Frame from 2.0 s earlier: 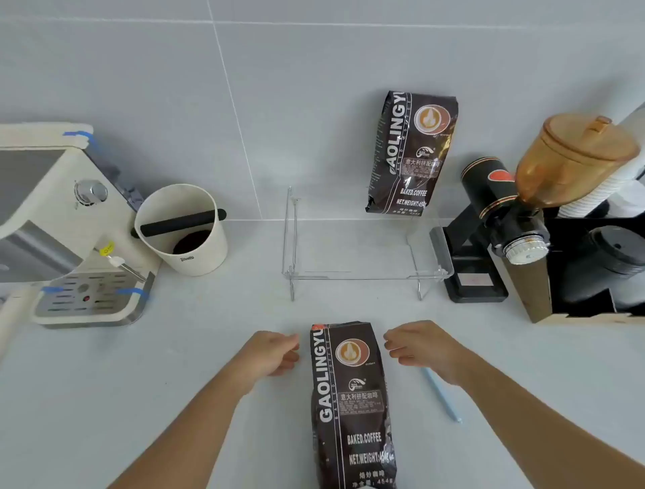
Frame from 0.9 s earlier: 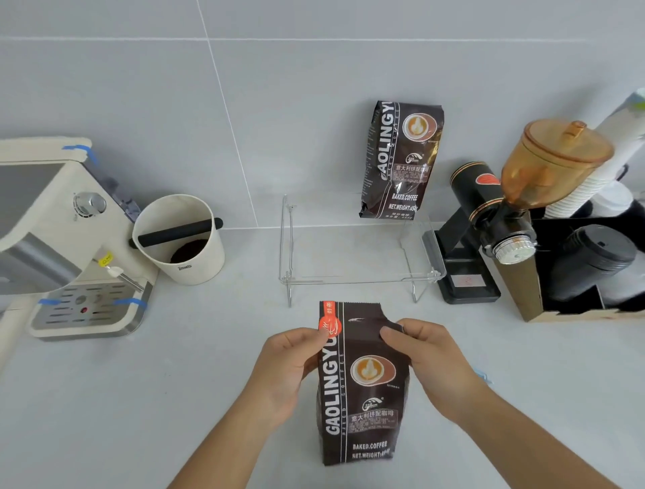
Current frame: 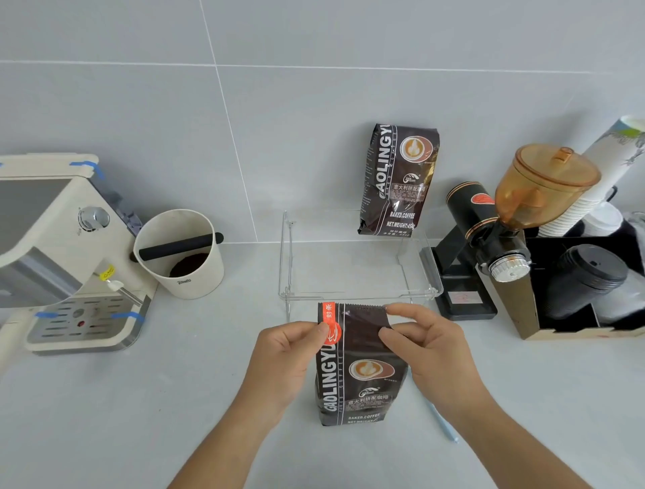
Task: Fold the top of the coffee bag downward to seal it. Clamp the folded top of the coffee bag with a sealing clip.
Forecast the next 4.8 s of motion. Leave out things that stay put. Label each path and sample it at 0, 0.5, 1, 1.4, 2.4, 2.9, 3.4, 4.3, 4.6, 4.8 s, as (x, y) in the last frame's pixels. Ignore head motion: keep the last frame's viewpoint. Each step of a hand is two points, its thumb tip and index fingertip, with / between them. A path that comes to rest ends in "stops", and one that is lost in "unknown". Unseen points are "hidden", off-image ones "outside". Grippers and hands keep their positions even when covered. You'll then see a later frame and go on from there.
dark brown coffee bag: (360, 371) (359, 372) (358, 382) (359, 378) (361, 389) stops
light blue sealing clip: (441, 420) (441, 420) (441, 420) (441, 420) (441, 420) (441, 420) (461, 404) (505, 450) (375, 383) (346, 392)
left hand: (331, 323)/(340, 333) (322, 335)/(322, 324) (329, 338)/(333, 343) (335, 343)/(345, 326) (337, 355)/(347, 361) (330, 366)/(338, 365) (330, 363)/(338, 362) (326, 351)/(338, 345) (330, 350)/(324, 325) (324, 357)/(333, 322)
right hand: (386, 334)/(382, 317) (384, 338)/(375, 320) (384, 342)/(375, 346) (379, 332)/(373, 328) (400, 361)/(386, 350) (469, 386)/(463, 364) (468, 390)/(466, 401) (449, 343)/(434, 328) (401, 335)/(387, 326) (385, 338)/(370, 329)

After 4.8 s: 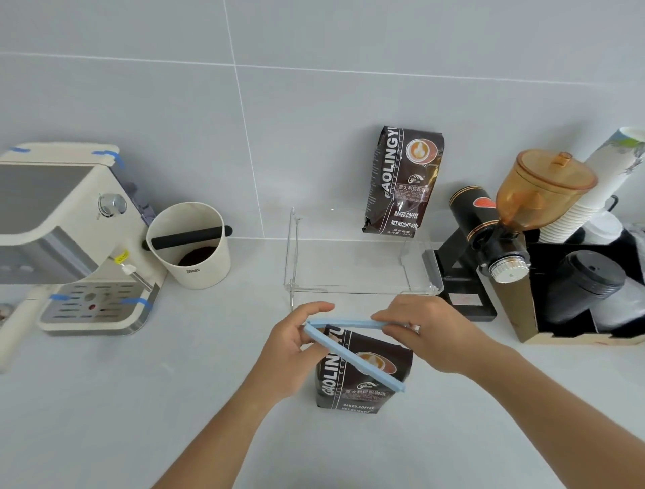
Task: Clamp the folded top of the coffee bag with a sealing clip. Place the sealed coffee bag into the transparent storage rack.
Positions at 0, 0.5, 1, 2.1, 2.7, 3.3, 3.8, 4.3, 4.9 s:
dark brown coffee bag: (361, 375) (354, 369) (354, 374) (360, 383) (358, 384) (354, 383) (353, 376) (351, 365) (344, 237)
light blue sealing clip: (351, 341) (340, 327) (341, 327) (385, 345) (386, 347) (367, 345) (360, 351) (359, 335) (347, 147)
left hand: (326, 343)/(336, 309) (326, 335)/(336, 322) (331, 350)/(335, 330) (353, 349)/(358, 339) (349, 348)/(351, 344) (328, 370)/(332, 343) (327, 402)/(327, 363) (329, 396)/(326, 364) (319, 282)/(319, 252)
right hand: (385, 327)/(371, 318) (375, 381)/(361, 307) (379, 356)/(365, 310) (399, 366)/(392, 337) (399, 356)/(397, 354) (382, 372)/(376, 343) (372, 410)/(368, 365) (369, 400)/(369, 361) (365, 278)/(379, 239)

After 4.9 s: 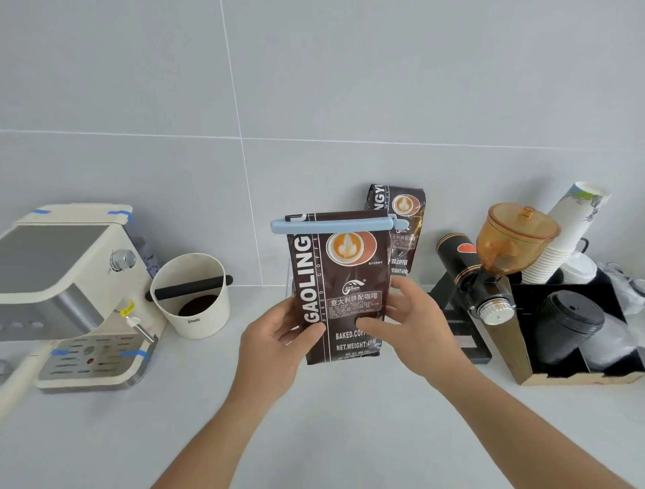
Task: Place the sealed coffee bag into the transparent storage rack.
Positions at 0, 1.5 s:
dark brown coffee bag: (340, 287) (327, 226)
light blue sealing clip: (340, 225) (330, 187)
left hand: (318, 330)/(317, 302) (313, 246)/(315, 227)
right hand: (360, 325)/(371, 288) (345, 243)/(338, 221)

